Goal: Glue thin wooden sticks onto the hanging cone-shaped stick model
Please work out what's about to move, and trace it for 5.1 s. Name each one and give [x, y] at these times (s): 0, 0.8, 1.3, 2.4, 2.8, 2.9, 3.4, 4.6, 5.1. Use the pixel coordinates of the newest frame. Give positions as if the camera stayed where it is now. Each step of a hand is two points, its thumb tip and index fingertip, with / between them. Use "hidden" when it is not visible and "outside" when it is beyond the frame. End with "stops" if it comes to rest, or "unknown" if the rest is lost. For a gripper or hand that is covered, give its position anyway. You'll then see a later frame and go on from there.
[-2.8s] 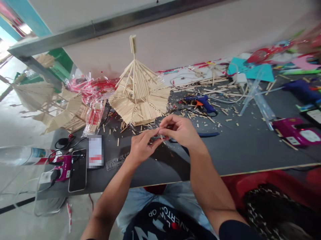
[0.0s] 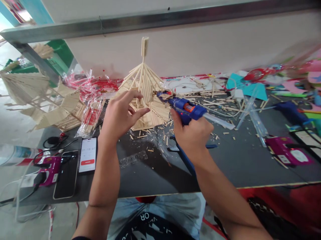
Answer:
blue hot glue gun: [190, 110] [195, 100] [207, 70] [204, 75] [202, 78] [200, 77] [202, 77] [199, 78] [200, 80]
left hand: [147, 111]/[142, 100] [147, 110]/[141, 100] [148, 109]/[141, 97] [148, 108]/[141, 98] [147, 108]/[141, 97] [147, 108]/[141, 97] [150, 107]/[142, 97] [150, 107]/[143, 95] [148, 107]/[146, 95]
right hand: [171, 113]/[179, 114] [177, 107]/[185, 118] [178, 89]/[191, 94] [189, 95]/[199, 87] [191, 95]/[198, 90] [191, 96]/[198, 91] [194, 96]/[199, 89] [192, 97]/[192, 91] [193, 97]/[194, 92]

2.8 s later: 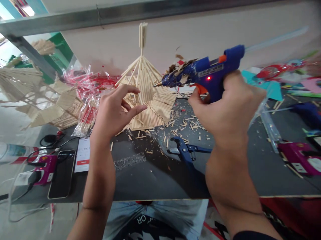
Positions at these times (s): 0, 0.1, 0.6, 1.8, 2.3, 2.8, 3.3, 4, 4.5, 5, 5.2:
blue hot glue gun: [210, 73] [207, 73] [210, 73] [206, 74] [208, 76] [217, 80] [225, 83] hidden hidden hidden hidden
short thin wooden stick: [143, 99] [143, 99] [144, 99] [144, 99] [144, 99] [144, 99] [143, 98] [152, 107] [160, 105] [158, 107] [156, 106]
left hand: [145, 108]/[139, 96] [145, 108]/[138, 96] [148, 107]/[140, 96] [148, 107]/[141, 93] [146, 107]/[144, 93] [146, 107]/[143, 94] [143, 105]/[141, 94] [154, 113]/[155, 103] [155, 106]/[159, 107] [154, 109]/[165, 100] [154, 110]/[163, 100]
right hand: [195, 94]/[203, 88] [195, 95]/[204, 89] [199, 95]/[205, 87] [197, 96]/[196, 89] [197, 96]/[199, 91] unknown

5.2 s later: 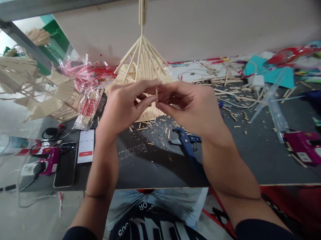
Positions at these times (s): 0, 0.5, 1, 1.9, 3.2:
short thin wooden stick: [156, 94] [152, 95] [153, 99] [154, 78] [152, 82]
right hand: [156, 107]/[153, 95] [156, 103]/[147, 96] [156, 104]/[149, 96] [159, 87]/[152, 71] [160, 88]/[150, 75]

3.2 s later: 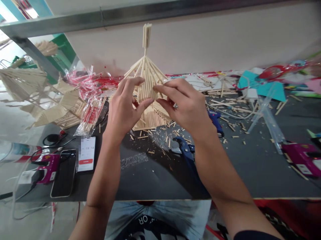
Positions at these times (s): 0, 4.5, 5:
left hand: [150, 100]/[146, 82] [140, 126]/[143, 119] [145, 126]/[141, 122]
right hand: [162, 100]/[153, 88] outside [185, 119]/[183, 118]

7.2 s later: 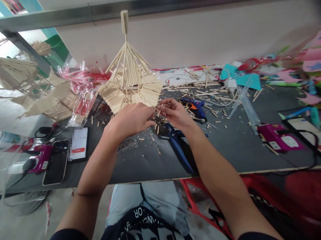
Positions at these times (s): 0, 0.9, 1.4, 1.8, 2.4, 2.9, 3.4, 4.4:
short thin wooden stick: [160, 109] [162, 113] [163, 116] [159, 113] [158, 115] [155, 95] [143, 91] [157, 129]
left hand: [152, 122]/[149, 119] [160, 117]/[161, 109] [160, 119]/[163, 113] [155, 110]/[158, 112] [154, 113]/[152, 115] [143, 101]/[142, 101] [132, 92]/[131, 96] [141, 110]/[139, 110]
right hand: [160, 107]/[160, 105] [162, 113]/[162, 109] [165, 113]/[164, 110] [159, 115]/[161, 114] [157, 119]/[161, 116] [153, 92]/[160, 87] [141, 86]/[147, 86] [160, 130]/[159, 127]

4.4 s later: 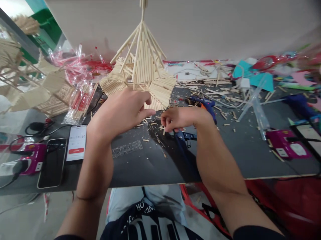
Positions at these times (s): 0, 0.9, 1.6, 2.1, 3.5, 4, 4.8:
short thin wooden stick: hidden [161, 127] [173, 90] [160, 78] [156, 75] [156, 75] [162, 119]
left hand: [153, 111]/[148, 110] [145, 116]/[135, 120] [181, 94]/[179, 107] [163, 81]/[169, 92] [156, 81]/[159, 86] [156, 79]/[157, 87] [161, 121]/[159, 129]
right hand: [167, 131]/[166, 128] [164, 130]/[171, 131] [171, 89]/[177, 91] [155, 69]/[163, 76] [151, 68]/[158, 82] [151, 65]/[159, 81] [163, 126]/[161, 120]

